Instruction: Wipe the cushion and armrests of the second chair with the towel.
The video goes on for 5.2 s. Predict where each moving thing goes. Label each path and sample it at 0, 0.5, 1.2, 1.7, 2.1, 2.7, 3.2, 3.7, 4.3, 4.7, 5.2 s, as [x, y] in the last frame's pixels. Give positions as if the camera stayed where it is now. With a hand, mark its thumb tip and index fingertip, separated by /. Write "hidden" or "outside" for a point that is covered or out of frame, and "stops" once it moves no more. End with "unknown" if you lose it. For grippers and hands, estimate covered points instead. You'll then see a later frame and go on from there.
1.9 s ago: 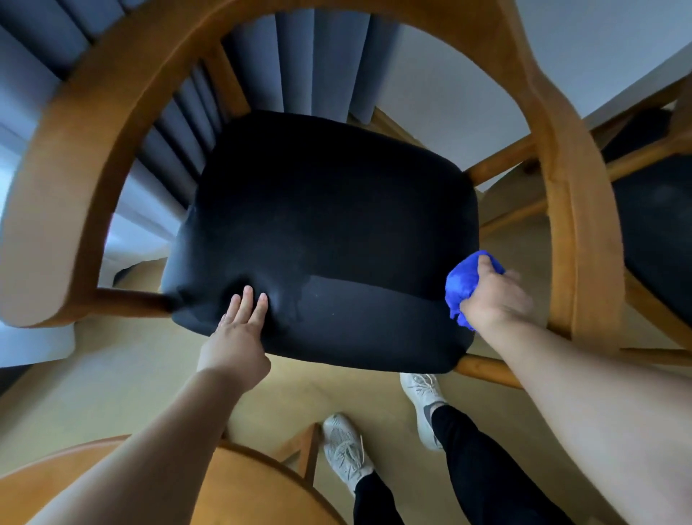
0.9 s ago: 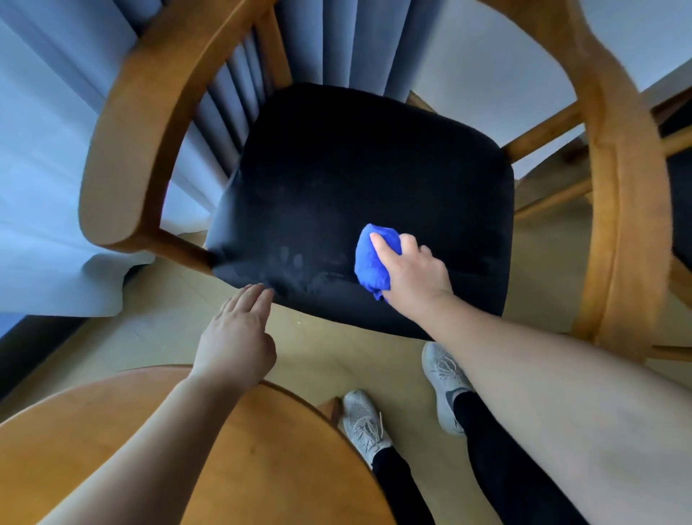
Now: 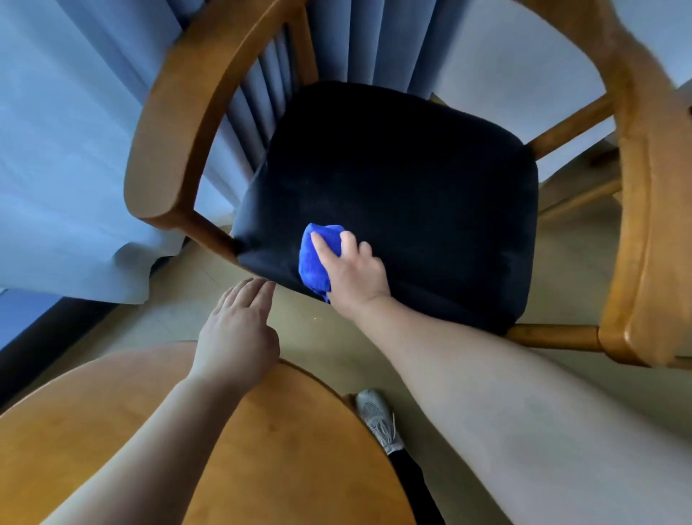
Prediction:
blue towel: [321, 259] [337, 268] [472, 335] [502, 350] hidden hidden [296, 107] [154, 151] [153, 158] [178, 127] [240, 38]
left hand: [260, 325]/[269, 275] [276, 319]/[282, 272] [290, 352]/[294, 296] [497, 467]/[381, 239] unknown
right hand: [331, 286]/[321, 228] [350, 296]/[338, 238] [473, 362]/[476, 297] [540, 480]/[496, 248] unknown

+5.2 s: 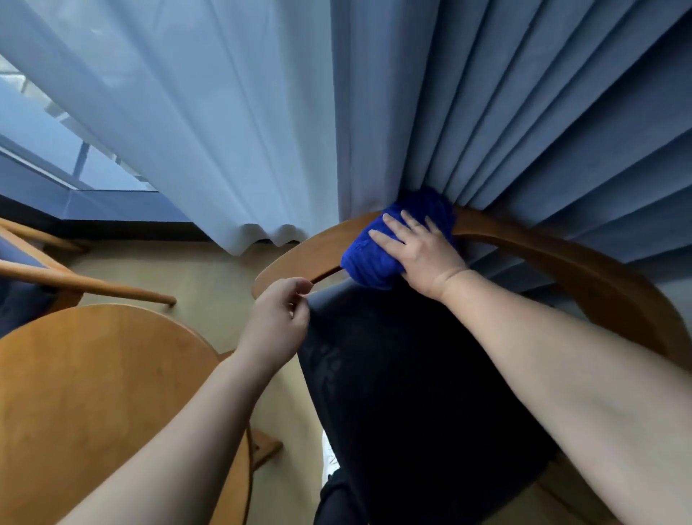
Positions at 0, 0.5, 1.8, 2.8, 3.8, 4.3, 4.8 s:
blue towel: [397, 239] [477, 242] [612, 301] [645, 446] outside outside outside
left hand: [303, 297]/[313, 284] [363, 291]/[375, 279] [466, 332]/[481, 321] [426, 406]/[440, 397] outside outside outside
right hand: [414, 270]/[383, 240] [489, 265]/[467, 213] [617, 329]/[644, 265] [626, 466]/outside outside outside outside

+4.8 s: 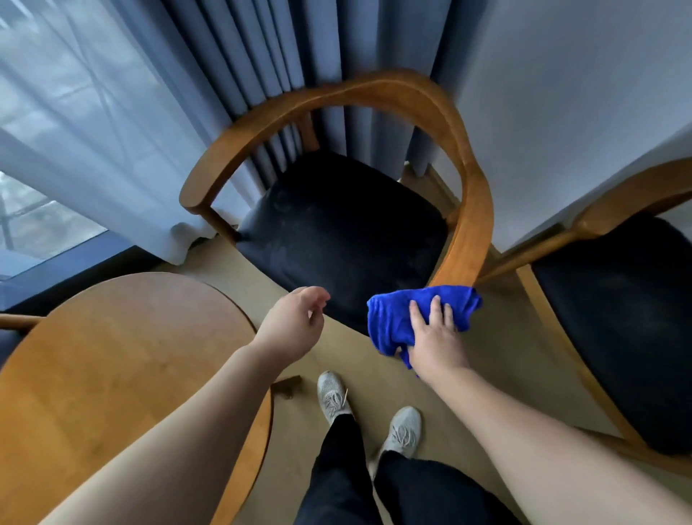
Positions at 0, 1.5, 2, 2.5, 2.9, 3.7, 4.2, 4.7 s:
blue towel: [418, 316] [369, 113] [384, 108] [437, 145] [451, 175] [350, 102] [310, 88] [366, 52]
left hand: [316, 303]/[329, 293] [325, 146]/[327, 134] [327, 164]/[333, 157] [341, 167]/[348, 160] [346, 169]/[353, 162] [307, 168]/[311, 161] [310, 106]/[292, 101] [344, 63]/[358, 21]
right hand: [402, 339]/[415, 297] [384, 117]/[352, 103] [383, 116]/[365, 112] [438, 150]/[416, 146] [450, 175]/[433, 175] [355, 107]/[335, 108] [341, 101]/[309, 74] [367, 65]/outside

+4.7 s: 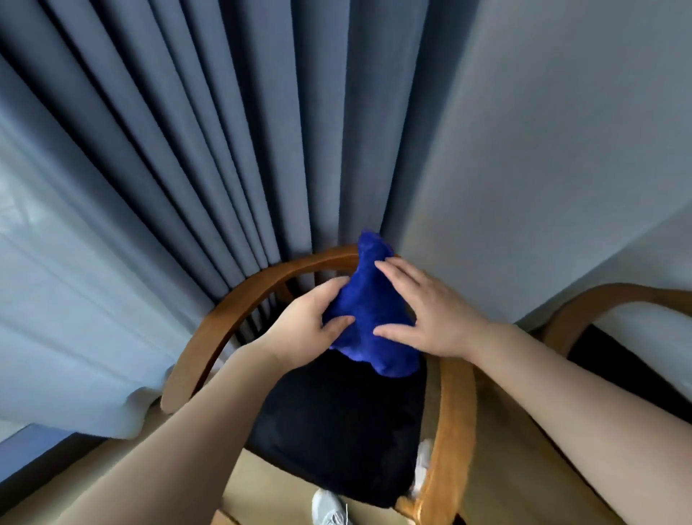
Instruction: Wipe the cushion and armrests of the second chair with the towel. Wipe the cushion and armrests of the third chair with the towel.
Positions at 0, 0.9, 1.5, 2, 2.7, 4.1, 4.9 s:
blue towel: [373, 311] outside outside [650, 419] [583, 392] [583, 338] [538, 398]
left hand: [354, 317]/[360, 282] outside outside [601, 338]/[597, 330] [585, 339]/[582, 326] [581, 336]/[579, 320] [582, 336]/[578, 320]
right hand: [377, 326]/[380, 254] outside outside [650, 410]/[652, 411] [555, 385]/[583, 372] [575, 342]/[583, 325] [544, 426]/[533, 394]

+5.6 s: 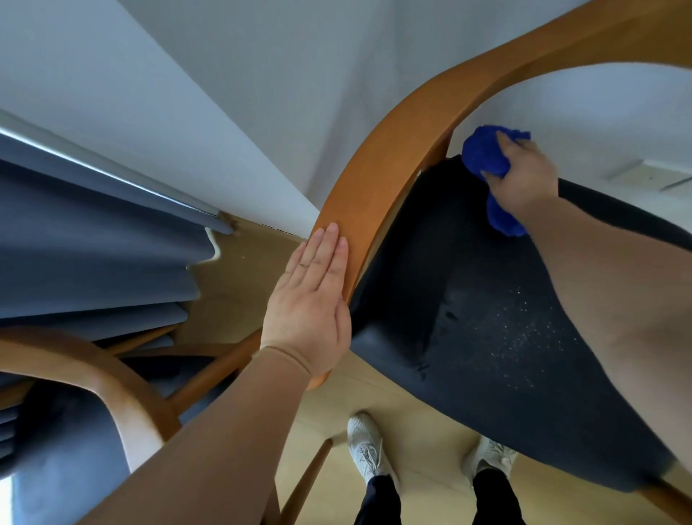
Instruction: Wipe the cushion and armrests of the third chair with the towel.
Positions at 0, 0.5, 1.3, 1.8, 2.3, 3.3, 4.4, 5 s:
blue towel: [495, 171] [485, 197] [419, 368] [535, 221] [547, 196] [470, 378] [599, 233] [534, 382]
left hand: [342, 285]/[339, 237] [348, 292]/[352, 241] [360, 310]/[376, 272] [359, 308]/[368, 280] [358, 306]/[367, 279] [359, 309]/[371, 274] [355, 305]/[367, 273] [360, 301]/[375, 271]
right hand: [490, 167]/[505, 126] [488, 214]/[493, 166] [422, 416]/[411, 362] [536, 234]/[548, 183] [545, 209]/[559, 161] [461, 427]/[464, 372] [590, 265]/[611, 218] [521, 426]/[533, 375]

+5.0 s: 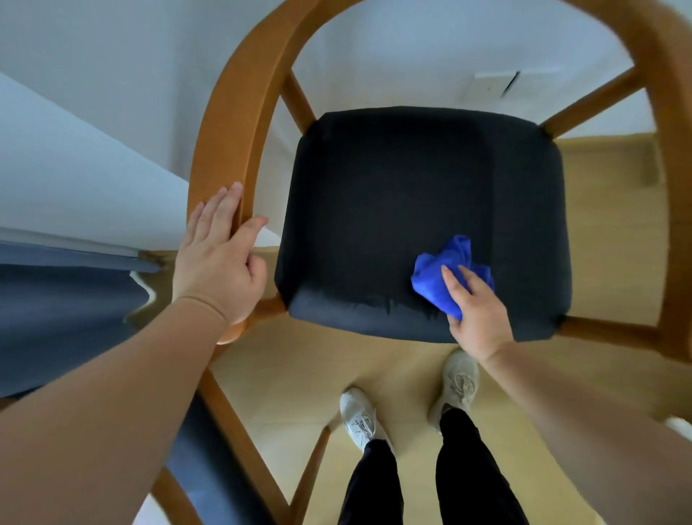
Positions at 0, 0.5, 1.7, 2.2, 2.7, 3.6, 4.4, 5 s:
blue towel: [449, 278] [480, 255] [501, 203] [502, 292] [549, 139] [534, 302] [439, 307] [321, 324]
left hand: [254, 246]/[262, 220] [274, 252]/[267, 211] [378, 310]/[394, 285] [381, 317]/[398, 291] [390, 302]/[405, 274] [334, 337]/[348, 323] [257, 316]/[255, 318] [249, 322]/[248, 318]
right hand: [453, 319]/[446, 272] [487, 266]/[478, 222] [500, 231]/[505, 186] [508, 315]/[506, 271] [553, 159]/[546, 113] [511, 332]/[544, 298] [401, 303]/[437, 289] [313, 360]/[298, 318]

